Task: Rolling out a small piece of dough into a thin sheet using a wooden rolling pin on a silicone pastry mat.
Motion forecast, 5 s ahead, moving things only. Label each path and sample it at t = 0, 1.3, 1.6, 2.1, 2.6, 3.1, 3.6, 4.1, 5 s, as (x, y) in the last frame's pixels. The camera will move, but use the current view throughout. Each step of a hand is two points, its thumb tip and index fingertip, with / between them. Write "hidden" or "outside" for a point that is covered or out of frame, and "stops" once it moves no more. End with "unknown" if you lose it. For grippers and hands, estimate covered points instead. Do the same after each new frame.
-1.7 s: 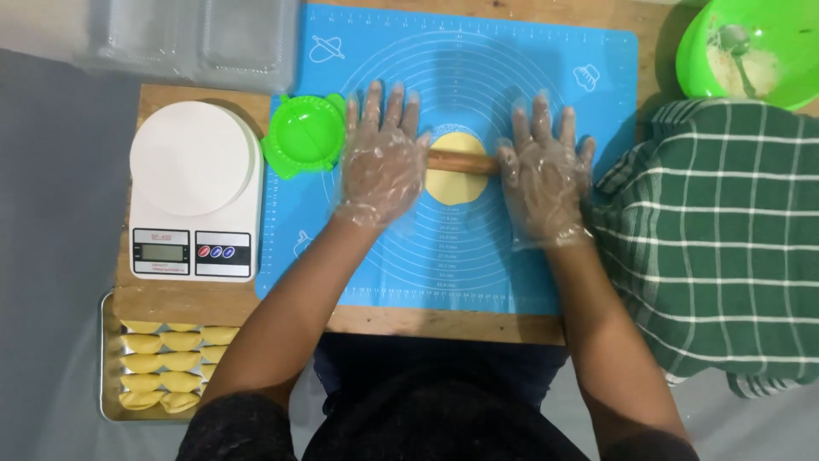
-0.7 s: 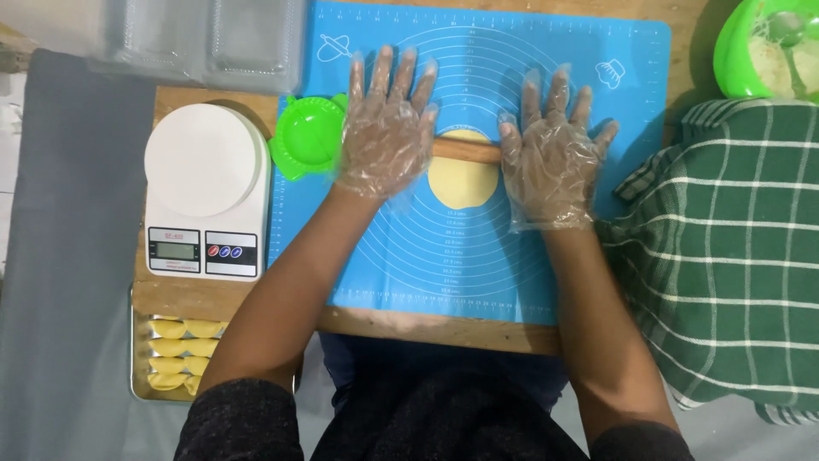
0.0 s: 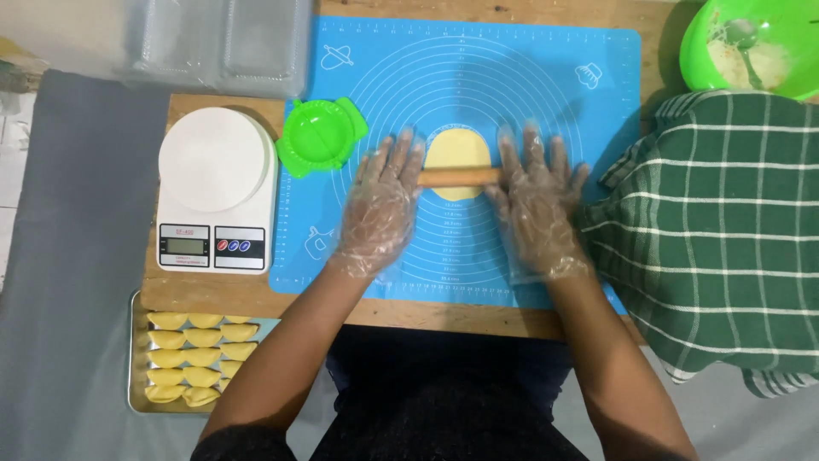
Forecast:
wooden rolling pin: (461, 177) (477, 173) (481, 191) (473, 199) (470, 145) (469, 137) (454, 157) (454, 181) (471, 156)
left hand: (415, 189)/(420, 146) (458, 157)/(459, 110) (447, 188)/(465, 143) (427, 191)/(427, 159) (443, 100)/(436, 62) (455, 85)/(462, 42) (431, 129)/(428, 80) (407, 182)/(413, 153) (450, 156)/(445, 113)
right hand: (492, 182)/(506, 138) (510, 142)/(539, 102) (496, 195)/(535, 148) (505, 217)/(527, 179) (503, 104)/(535, 63) (502, 105)/(534, 65) (477, 147)/(506, 101) (488, 200)/(500, 162) (497, 113)/(510, 73)

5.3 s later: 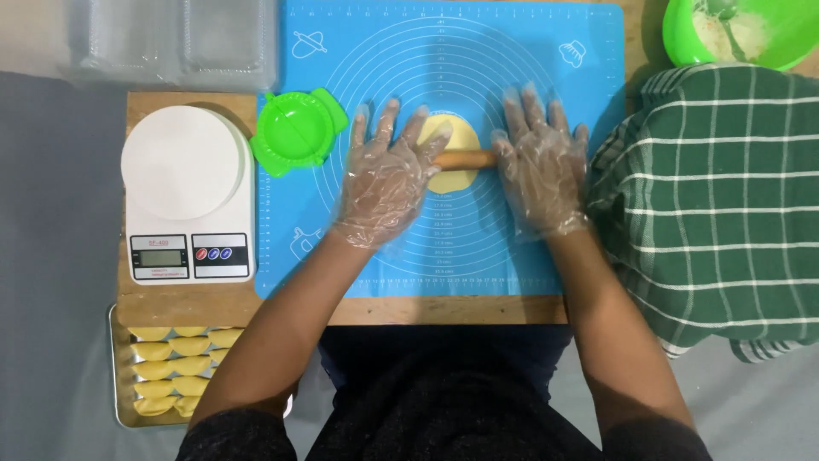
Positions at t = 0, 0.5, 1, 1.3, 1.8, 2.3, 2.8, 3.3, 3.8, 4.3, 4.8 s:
wooden rolling pin: (465, 160) (468, 184) (457, 194) (454, 160) (446, 160) (456, 182) (466, 181) (466, 124) (470, 153) (474, 189) (468, 204)
left hand: (433, 168)/(443, 132) (419, 179)/(426, 144) (403, 190)/(401, 156) (427, 139)/(411, 99) (415, 157)/(405, 107) (411, 197)/(412, 165) (413, 186)/(416, 159) (433, 94)/(417, 55) (446, 154)/(448, 113) (422, 177)/(433, 149) (404, 188)/(418, 163)
right hand: (498, 137)/(510, 100) (485, 202)/(511, 154) (492, 219)/(505, 176) (496, 142)/(511, 99) (483, 143)/(502, 97) (489, 193)/(501, 144) (505, 197)/(515, 158) (492, 63)/(517, 16) (498, 146)/(527, 95) (472, 236)/(515, 184) (491, 246)/(494, 206)

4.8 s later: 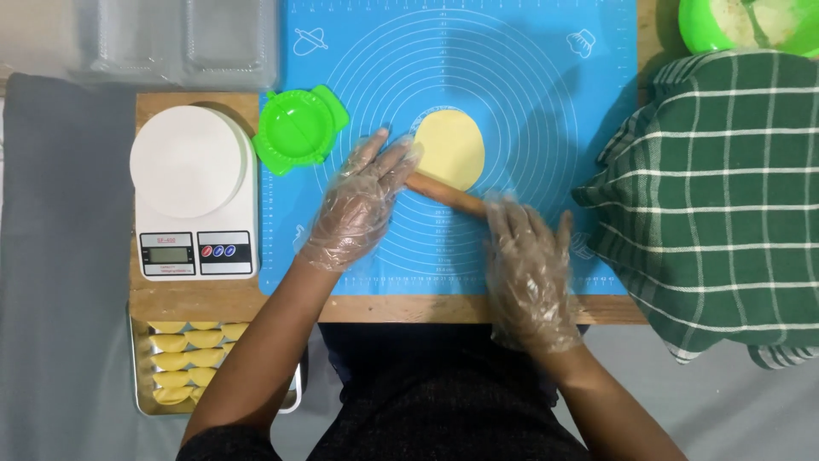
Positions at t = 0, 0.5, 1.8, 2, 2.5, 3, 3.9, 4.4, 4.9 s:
wooden rolling pin: (461, 201) (507, 125) (529, 96) (529, 96) (529, 96) (536, 106) (446, 148) (449, 118) (461, 118)
yellow dough disc: (448, 151) (448, 151) (449, 135) (456, 92) (446, 146) stops
left hand: (400, 185)/(414, 159) (422, 118)/(428, 82) (442, 111)/(449, 113) (439, 79)/(441, 74) (412, 158)/(419, 138) (455, 203)/(459, 160) (427, 154)/(420, 98) (424, 72)/(412, 24) (438, 95)/(422, 38)
right hand: (487, 243)/(489, 203) (539, 192)/(542, 160) (469, 144)/(478, 139) (473, 92)/(483, 91) (462, 178)/(463, 174) (552, 159)/(563, 122) (495, 144)/(503, 116) (485, 84)/(511, 39) (490, 100)/(503, 45)

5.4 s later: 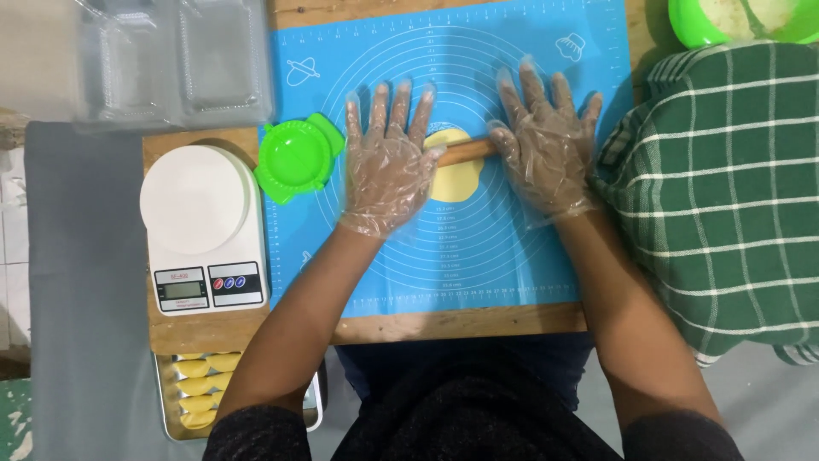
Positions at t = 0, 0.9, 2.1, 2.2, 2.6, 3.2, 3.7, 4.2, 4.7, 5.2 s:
wooden rolling pin: (467, 151) (480, 187) (451, 123) (450, 124) (450, 136) (454, 158) (454, 172) (467, 188) (457, 175) (454, 178)
left hand: (442, 144)/(430, 91) (433, 194)/(441, 157) (431, 75)/(424, 22) (432, 78)/(425, 24) (425, 106)/(420, 58) (419, 165)/(405, 115) (411, 206)/(417, 167) (417, 217)/(420, 181) (412, 174)/(412, 156) (425, 174)/(421, 135)
right hand: (491, 125)/(504, 75) (502, 207)/(523, 152) (487, 89)/(519, 48) (484, 92)/(519, 43) (480, 123)/(500, 68) (473, 144)/(486, 88) (485, 152)/(489, 115) (516, 185)/(512, 149) (508, 168)/(524, 159) (495, 191)/(523, 140)

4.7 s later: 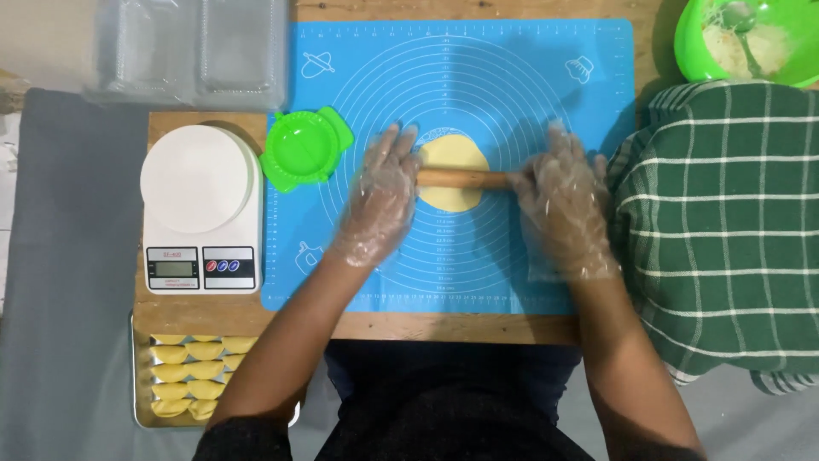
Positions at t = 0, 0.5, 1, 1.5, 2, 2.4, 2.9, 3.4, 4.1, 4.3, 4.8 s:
wooden rolling pin: (466, 179) (469, 187) (457, 183) (459, 163) (470, 183) (472, 198) (456, 194) (458, 158) (450, 183) (453, 189) (458, 202)
left hand: (418, 176)/(420, 159) (431, 177)/(431, 139) (414, 195)/(412, 169) (428, 166)/(427, 122) (428, 183)/(446, 161) (422, 196)/(428, 167) (416, 197)/(407, 162) (427, 111)/(425, 71) (413, 195)/(408, 147) (408, 210)/(408, 165) (420, 208)/(413, 173)
right hand: (512, 180)/(528, 173) (498, 201)/(530, 154) (504, 182)/(518, 145) (493, 125)/(507, 84) (503, 182)/(527, 138) (494, 227)/(526, 177) (493, 204)/(508, 164) (496, 129)/(519, 89) (489, 164)/(509, 121) (489, 180)/(509, 134) (505, 207)/(512, 176)

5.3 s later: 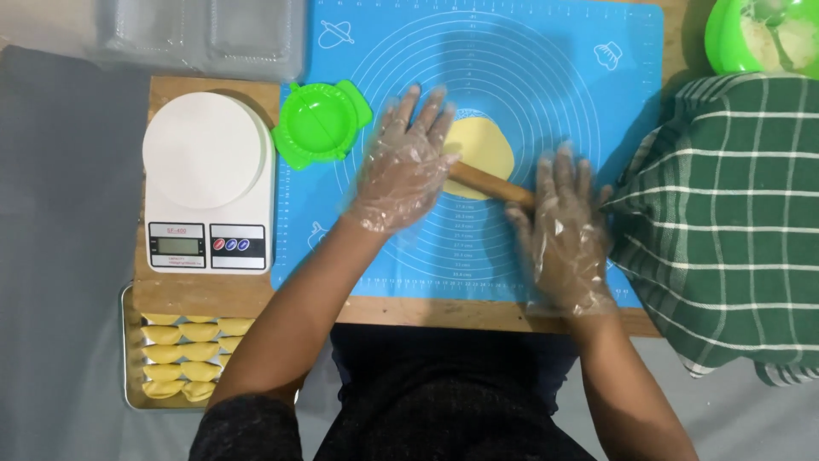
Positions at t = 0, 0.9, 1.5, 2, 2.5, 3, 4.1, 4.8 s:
wooden rolling pin: (488, 184) (485, 149) (479, 200) (484, 139) (494, 159) (496, 182) (486, 147) (478, 174)
yellow dough disc: (473, 158) (478, 141) (474, 160) stops
left hand: (461, 153)/(452, 110) (454, 106)/(443, 60) (428, 209)/(429, 179) (452, 144)/(445, 103) (463, 162)/(473, 141) (448, 180)/(456, 155) (474, 99)/(486, 55) (451, 166)/(445, 109)
right hand: (505, 215)/(544, 162) (521, 105)/(551, 58) (515, 218)/(536, 169) (519, 80)/(535, 44) (532, 142)/(546, 102) (516, 203)/(547, 157) (530, 124)/(560, 84) (503, 176)/(525, 123)

